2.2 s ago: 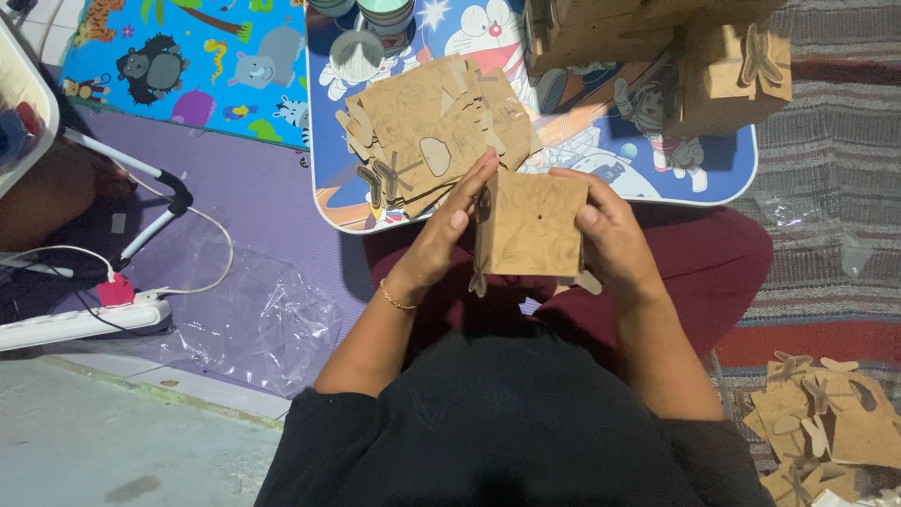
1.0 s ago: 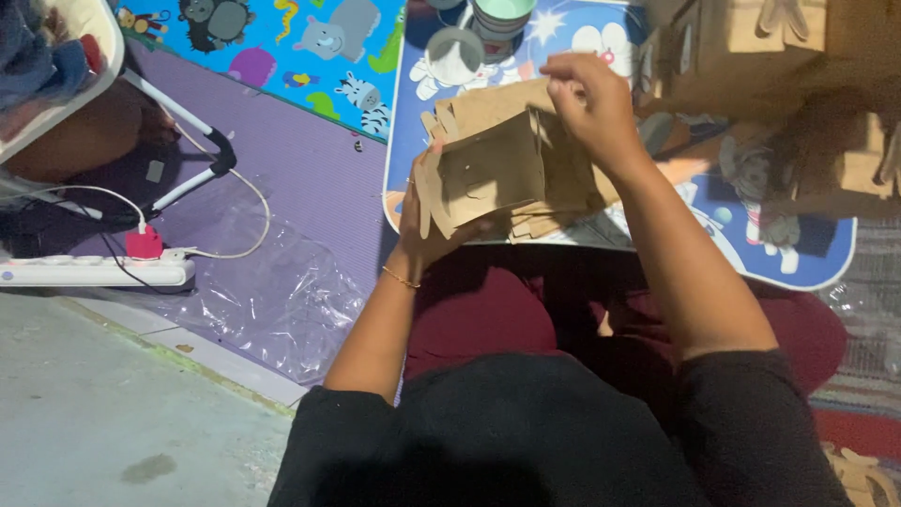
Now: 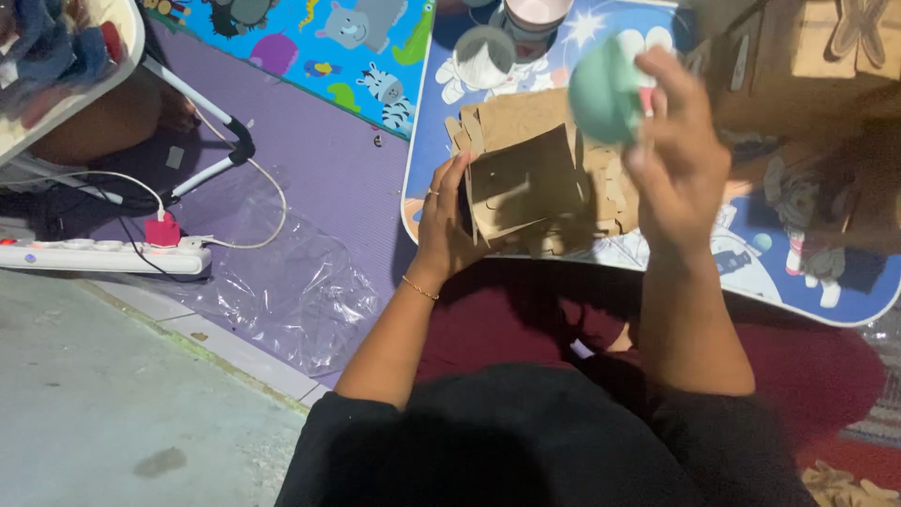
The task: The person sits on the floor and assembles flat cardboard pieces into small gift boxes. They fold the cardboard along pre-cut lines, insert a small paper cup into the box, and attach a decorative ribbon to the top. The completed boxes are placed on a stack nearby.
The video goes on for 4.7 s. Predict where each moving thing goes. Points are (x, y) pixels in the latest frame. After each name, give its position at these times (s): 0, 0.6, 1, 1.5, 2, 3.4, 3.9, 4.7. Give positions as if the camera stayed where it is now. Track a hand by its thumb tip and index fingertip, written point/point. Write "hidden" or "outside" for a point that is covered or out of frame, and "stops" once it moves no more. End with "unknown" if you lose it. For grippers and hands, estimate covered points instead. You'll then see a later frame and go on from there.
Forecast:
brown cardboard gift box: (524, 187) (553, 204) (553, 209) (551, 222) (552, 205) (547, 214) (551, 208) (549, 220)
small mint green cup: (605, 93) (556, 208) (553, 224) (557, 237) (545, 212) stops
left hand: (517, 236)/(465, 154) (536, 271)/(515, 170) (530, 265)/(516, 172) (517, 244)/(525, 171) (545, 258)/(507, 163) (527, 258)/(499, 172) (529, 253)/(505, 171) (508, 242)/(532, 190)
right hand: (632, 145)/(616, 143) (570, 246)/(560, 240) (558, 266)/(552, 246) (567, 267)/(564, 237) (621, 249)/(642, 178) (568, 246)/(565, 229) (580, 255)/(560, 263) (568, 273)/(552, 277)

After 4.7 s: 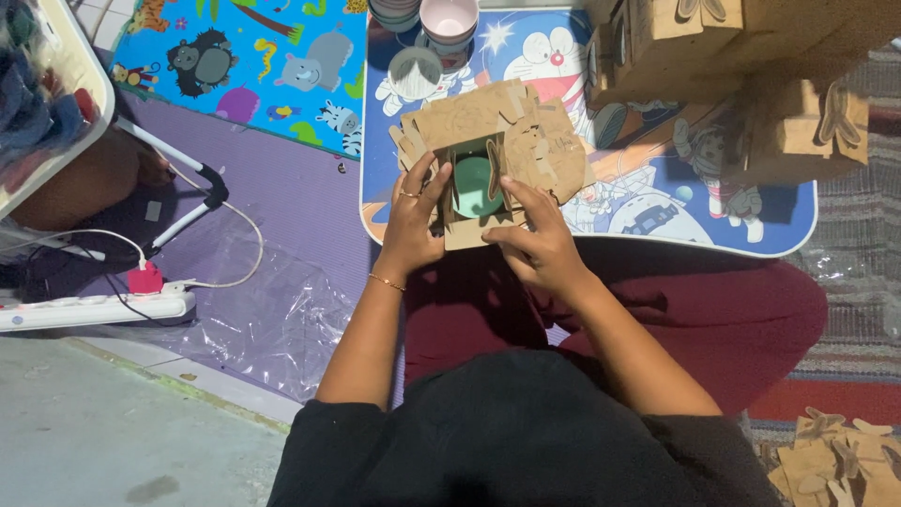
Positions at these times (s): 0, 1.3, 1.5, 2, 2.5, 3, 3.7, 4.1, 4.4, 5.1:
brown cardboard gift box: (476, 192) (492, 182) (492, 182) (489, 176) (486, 181) (482, 174) (465, 174) (464, 182) (464, 176) (474, 186)
small mint green cup: (476, 186) (498, 182) (500, 180) (495, 181) (493, 183) (481, 178) (466, 178) (463, 186) (466, 180) (470, 181)
left hand: (449, 222)/(452, 164) (480, 238)/(451, 157) (481, 238)/(453, 158) (478, 232)/(443, 149) (471, 236)/(446, 150) (474, 233)/(438, 166) (466, 223)/(427, 163) (450, 210)/(432, 168) (432, 215)/(429, 190) (454, 227)/(444, 195)
right hand: (502, 236)/(486, 241) (527, 228)/(525, 198) (528, 230)/(527, 199) (528, 225)/(539, 181) (523, 231)/(528, 195) (519, 199)/(527, 177) (492, 179)/(489, 173) (482, 209)/(510, 199) (484, 185)/(505, 171) (482, 199)/(501, 151)

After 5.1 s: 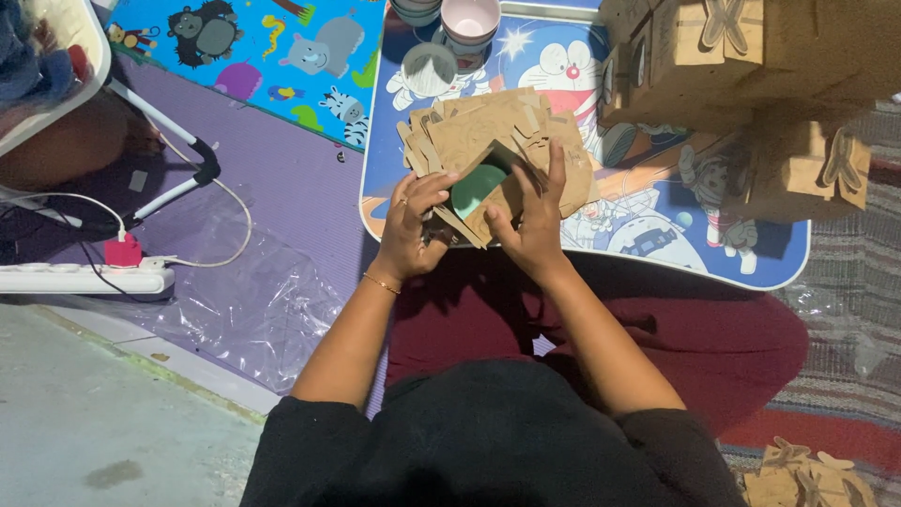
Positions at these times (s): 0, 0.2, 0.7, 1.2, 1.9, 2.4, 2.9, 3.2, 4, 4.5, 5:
brown cardboard gift box: (481, 193) (484, 192) (485, 195) (486, 195) (484, 196) (480, 198) (483, 192) (486, 197) (509, 205) (552, 227) (577, 236)
left hand: (456, 232)/(450, 199) (460, 234)/(455, 198) (467, 236)/(461, 187) (468, 242)/(458, 178) (476, 227)/(458, 167) (486, 257)/(466, 169) (487, 245)/(469, 178) (491, 257)/(468, 178) (509, 253)/(495, 183) (548, 277)/(559, 216) (570, 284)/(578, 218)
right hand: (487, 207)/(511, 161) (486, 209)/(514, 156) (481, 216)/(506, 157) (479, 222)/(482, 188) (504, 220)/(490, 185) (489, 215)/(494, 188) (499, 196)/(501, 163) (506, 218)/(527, 196) (535, 221)/(528, 201) (563, 273)/(571, 218) (606, 262)/(603, 241)

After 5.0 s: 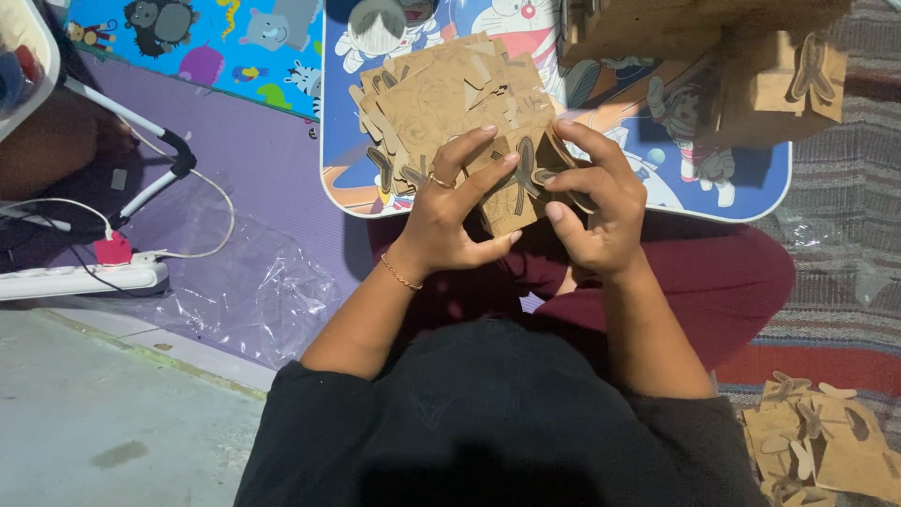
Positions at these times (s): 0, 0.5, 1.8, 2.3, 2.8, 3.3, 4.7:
brown cardboard gift box: (521, 180) (525, 178) (528, 172) (527, 176) (530, 177) (533, 178) (553, 191)
left hand: (524, 232)/(518, 160) (527, 227)/(515, 146) (532, 215)/(516, 135) (536, 227)/(516, 142) (539, 228)/(523, 146) (538, 232)/(525, 149) (532, 236)/(513, 146)
right hand: (550, 204)/(547, 183) (555, 205)/(550, 188) (552, 213)/(538, 174) (557, 213)/(573, 127) (565, 194)/(554, 189) (577, 225)/(561, 162) (578, 195)/(572, 188)

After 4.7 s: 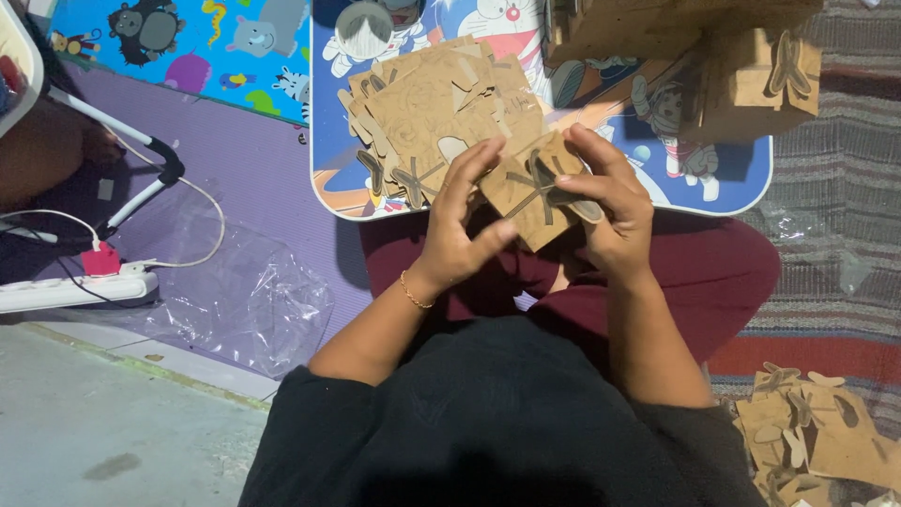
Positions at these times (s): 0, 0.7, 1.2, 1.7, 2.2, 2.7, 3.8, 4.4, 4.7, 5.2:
brown cardboard gift box: (539, 187) (533, 199) (532, 211) (534, 211) (534, 215) (533, 216) (533, 222) (537, 192) (535, 186) (555, 187)
left hand: (519, 232)/(498, 144) (501, 193)/(500, 187) (521, 198)/(524, 169) (524, 198)/(526, 177) (532, 204)/(527, 195) (531, 220)/(528, 212) (542, 195)/(540, 185) (509, 171)/(513, 158) (481, 185)/(491, 136) (510, 190)/(505, 182)
right hand: (563, 191)/(557, 184) (578, 217)/(547, 184) (562, 236)/(534, 207) (565, 227)/(539, 196) (539, 223)/(545, 183) (544, 215)/(543, 180) (554, 208)/(556, 153) (557, 231)/(556, 213) (572, 219)/(566, 204) (590, 206)/(584, 194)

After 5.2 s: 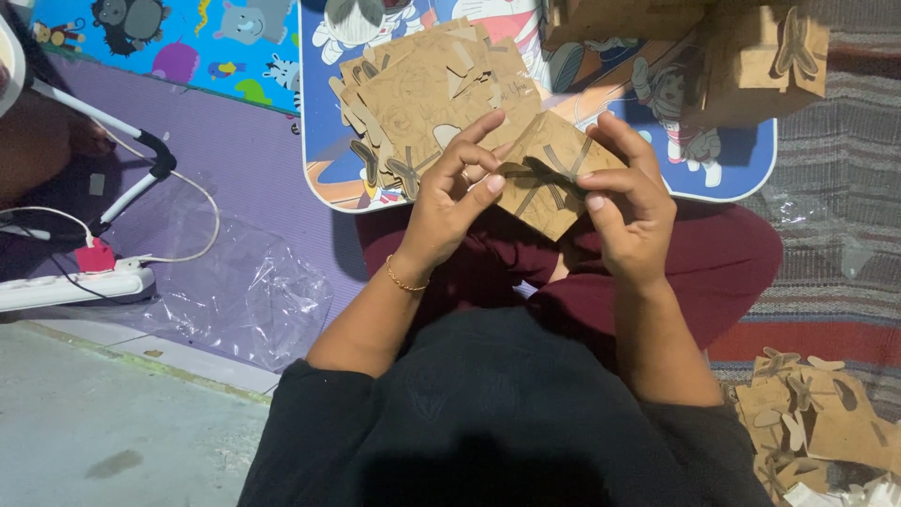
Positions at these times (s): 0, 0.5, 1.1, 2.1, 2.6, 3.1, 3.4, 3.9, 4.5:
left hand: (505, 180)/(500, 172) (520, 195)/(518, 197) (531, 199)/(527, 200) (548, 213)/(522, 189) (538, 195)/(526, 190) (541, 198)/(533, 195) (532, 187)/(524, 180) (527, 175)/(521, 179) (520, 187)/(519, 187)
right hand: (587, 195)/(581, 183) (580, 200)/(580, 190) (586, 210)/(553, 184) (563, 203)/(561, 174) (557, 204)/(555, 175) (557, 207)/(553, 175) (567, 214)/(573, 160) (584, 185)/(576, 166) (600, 167)/(589, 153)

